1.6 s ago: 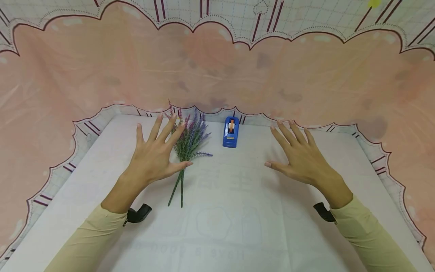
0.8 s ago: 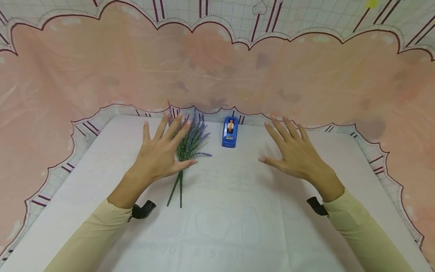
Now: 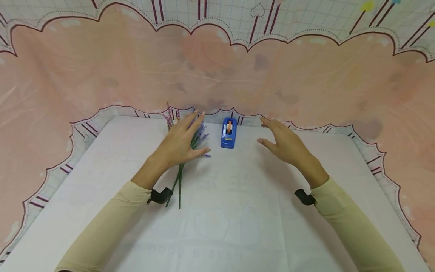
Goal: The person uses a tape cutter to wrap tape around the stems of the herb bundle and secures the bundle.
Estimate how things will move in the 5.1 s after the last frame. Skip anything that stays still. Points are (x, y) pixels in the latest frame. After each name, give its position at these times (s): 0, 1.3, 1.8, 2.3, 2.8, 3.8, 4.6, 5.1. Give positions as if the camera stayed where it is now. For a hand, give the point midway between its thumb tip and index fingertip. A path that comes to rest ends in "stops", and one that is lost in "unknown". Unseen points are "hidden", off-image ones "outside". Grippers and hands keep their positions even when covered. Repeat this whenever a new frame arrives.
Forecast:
left hand: (202, 132) (218, 126) (218, 126) (219, 126) (222, 127) stops
right hand: (255, 129) (237, 125) (224, 124) (222, 127) (224, 121) (223, 127) (225, 124) (224, 131)

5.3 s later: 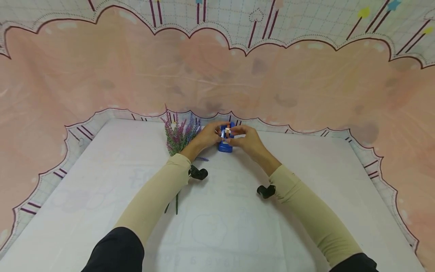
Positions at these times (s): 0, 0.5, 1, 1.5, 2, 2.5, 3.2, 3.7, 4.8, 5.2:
left hand: (222, 131) (221, 131) (222, 131) (222, 131) (222, 131) (222, 131) (222, 131) (222, 131) (211, 132) (195, 143)
right hand: (224, 136) (224, 142) (222, 146) (222, 151) (221, 156) (220, 160) (219, 163) (218, 168) stops

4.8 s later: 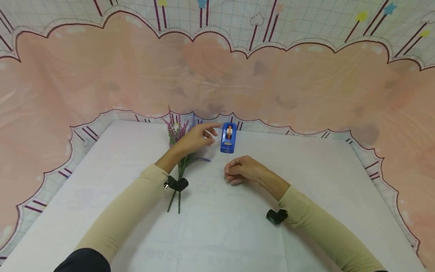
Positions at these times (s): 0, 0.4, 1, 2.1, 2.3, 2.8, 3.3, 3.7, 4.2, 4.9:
artificial lavender bundle: (182, 151) (182, 151) (182, 151) (186, 150) (187, 150) (193, 142) (210, 131) (226, 123) (248, 128) (263, 147)
left hand: (213, 133) (197, 143) (179, 168) (172, 168) (177, 172) (184, 176) (198, 167) (209, 155) (214, 153) (222, 159)

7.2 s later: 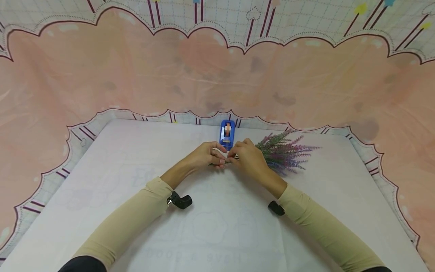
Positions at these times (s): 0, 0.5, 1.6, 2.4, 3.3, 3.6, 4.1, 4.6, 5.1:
left hand: (220, 157) (221, 160) (220, 157) (219, 155) (218, 153) (217, 152) (216, 151) (215, 146) (217, 143)
right hand: (223, 160) (227, 160) (226, 158) (226, 155) (226, 155) (225, 153) (226, 150) (226, 148) (225, 144)

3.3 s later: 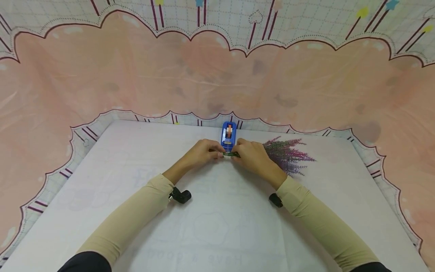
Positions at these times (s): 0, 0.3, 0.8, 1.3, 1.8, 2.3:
left hand: (219, 155) (219, 153) (217, 152) (217, 148) stops
right hand: (227, 156) (227, 154) (227, 151) (227, 149) stops

